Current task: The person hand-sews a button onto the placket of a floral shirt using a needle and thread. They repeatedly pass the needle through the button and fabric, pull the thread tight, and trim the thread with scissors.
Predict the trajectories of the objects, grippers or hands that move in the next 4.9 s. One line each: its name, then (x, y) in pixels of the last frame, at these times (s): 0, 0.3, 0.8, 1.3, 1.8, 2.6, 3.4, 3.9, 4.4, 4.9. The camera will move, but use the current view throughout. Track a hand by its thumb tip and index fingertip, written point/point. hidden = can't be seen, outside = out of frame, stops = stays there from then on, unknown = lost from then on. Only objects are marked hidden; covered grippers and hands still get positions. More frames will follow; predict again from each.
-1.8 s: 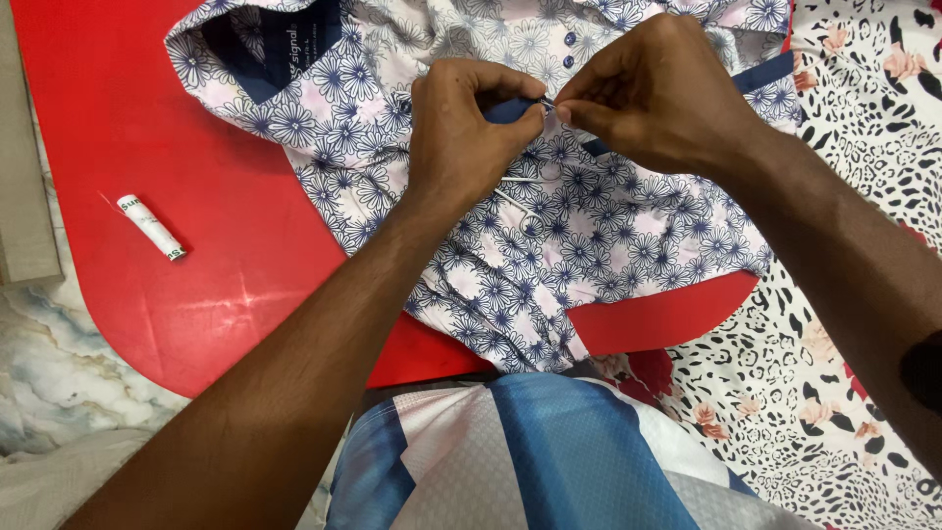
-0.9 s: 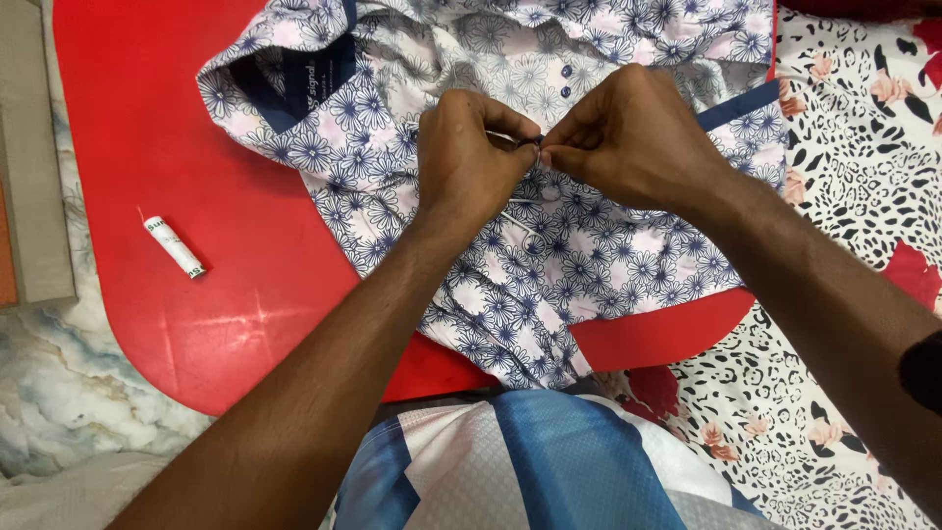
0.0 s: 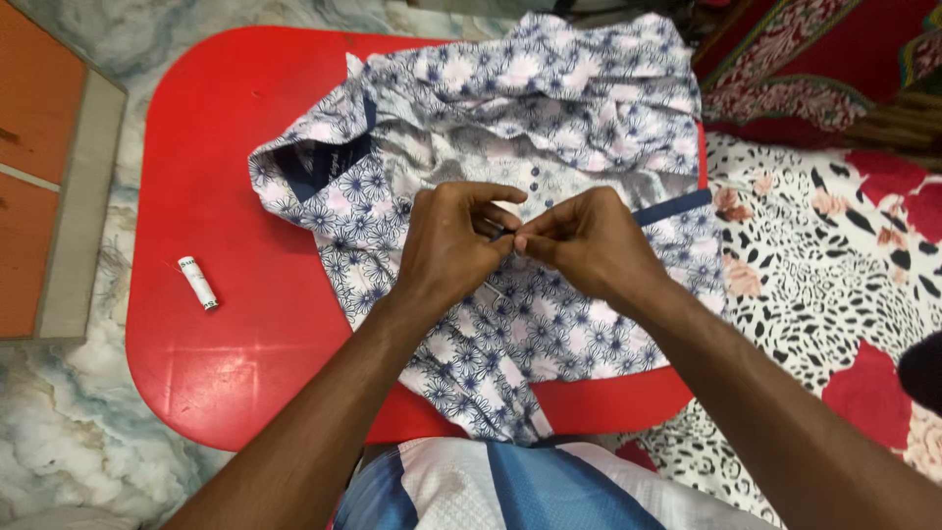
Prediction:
floral shirt: (508, 221) (517, 220) (538, 224) (536, 214) (545, 204) (538, 195) (542, 208) (527, 213) (532, 217) (524, 206)
sewing needle with thread: (514, 234) (520, 234) hidden hidden hidden hidden hidden (565, 181) (548, 151) (560, 133)
left hand: (514, 235)/(521, 193) (524, 242)/(528, 192) (514, 233)/(480, 167) (534, 176)/(561, 101) (612, 114)/(625, 91) (534, 213)/(527, 203) (562, 207)/(558, 203) (561, 206)/(554, 188) (544, 200)/(539, 180) (560, 234)/(558, 223)
right hand: (523, 247)/(525, 244) (527, 243)/(536, 219) (531, 226)/(534, 205) (540, 241)/(538, 213) (538, 244)/(535, 222) (549, 226)/(545, 182) (580, 210)/(585, 176) (563, 161)/(563, 190) (565, 141)/(548, 153) (557, 137)/(560, 156)

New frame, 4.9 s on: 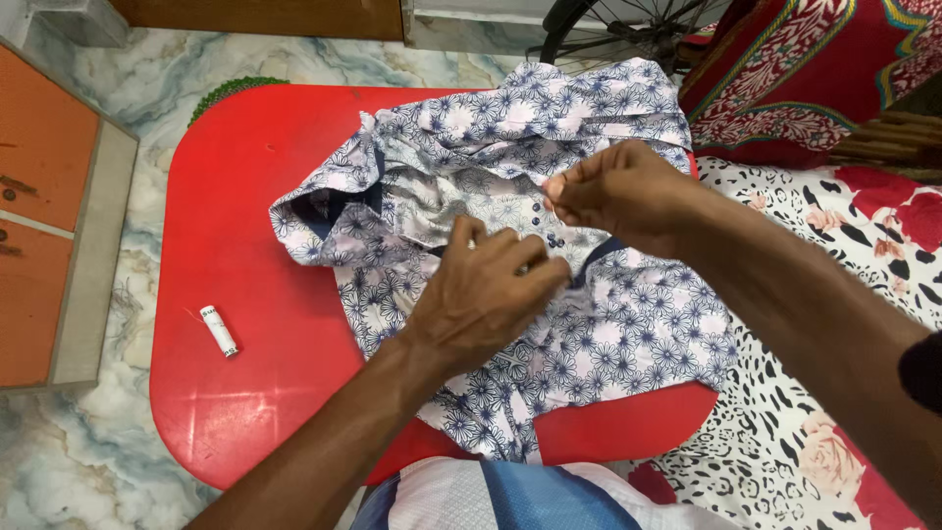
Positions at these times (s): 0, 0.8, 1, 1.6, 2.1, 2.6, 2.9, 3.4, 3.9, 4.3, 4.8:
floral shirt: (518, 253) (524, 249) (525, 260) (526, 257) (535, 259) (527, 265) (528, 265) (529, 267) (563, 291) (562, 316) (552, 313)
sewing needle with thread: (549, 188) hidden hidden hidden (640, 39) (674, 1) outside outside (625, 157) (635, 142) (649, 121)
left hand: (552, 278)/(550, 269) (547, 281)/(544, 277) (546, 287)/(547, 276) (548, 280)/(556, 249) (530, 281)/(536, 270) (507, 260)/(496, 269) (527, 213)/(531, 245) (490, 224)/(489, 228) (506, 159)/(527, 190) (542, 147)/(561, 177) (567, 174)/(563, 180)

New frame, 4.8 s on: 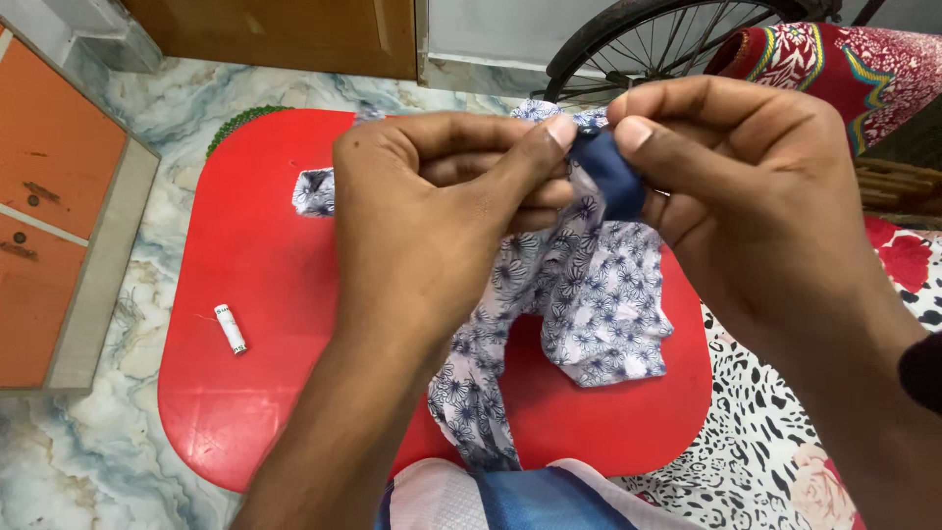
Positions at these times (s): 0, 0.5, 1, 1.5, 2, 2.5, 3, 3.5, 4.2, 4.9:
sewing needle with thread: (629, 94) (631, 106) (639, 105) (613, 145) (611, 147) (610, 149) (606, 158) (605, 153) (611, 158) hidden
left hand: (556, 129)/(553, 143) (578, 154)/(579, 172) (577, 186)/(570, 163) (593, 164)/(579, 151) (587, 165)/(574, 149) (583, 165)/(575, 150) (579, 175)/(574, 144) (562, 183)/(579, 158) (594, 192)/(591, 159) (595, 203)/(592, 168)
right hand: (636, 122)/(615, 107) (646, 130)/(624, 114) (652, 130)/(633, 110) (645, 154)/(638, 139) (635, 163)/(627, 145) (644, 163)/(627, 149) (635, 168)/(631, 157) (637, 166)/(615, 159) (619, 204)/(593, 195) (610, 207)/(655, 154)

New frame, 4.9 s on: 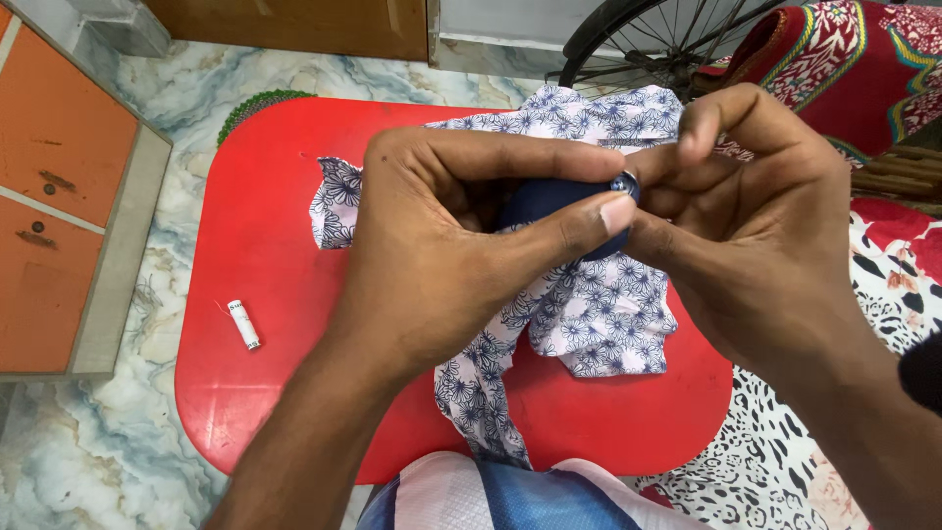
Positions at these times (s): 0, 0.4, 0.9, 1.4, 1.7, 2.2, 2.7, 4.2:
sewing needle with thread: hidden hidden hidden hidden (576, 149) (601, 143) (602, 156) (586, 203)
small navy button: (624, 184) (624, 169) hidden hidden hidden hidden (583, 147) (579, 197)
left hand: (612, 211)/(608, 172) (614, 201)/(607, 169) (598, 187)/(590, 175) (587, 146)/(587, 156) (582, 132)/(596, 140) (587, 164)/(586, 151) (574, 156)/(566, 121) (567, 194)/(579, 119)
right hand: (627, 210)/(677, 153) (635, 178)/(730, 150) (634, 217)/(697, 122) (625, 174)/(636, 150) (589, 155)/(591, 126) (628, 132)/(619, 119) (628, 133)/(636, 110) (641, 221)/(640, 213)

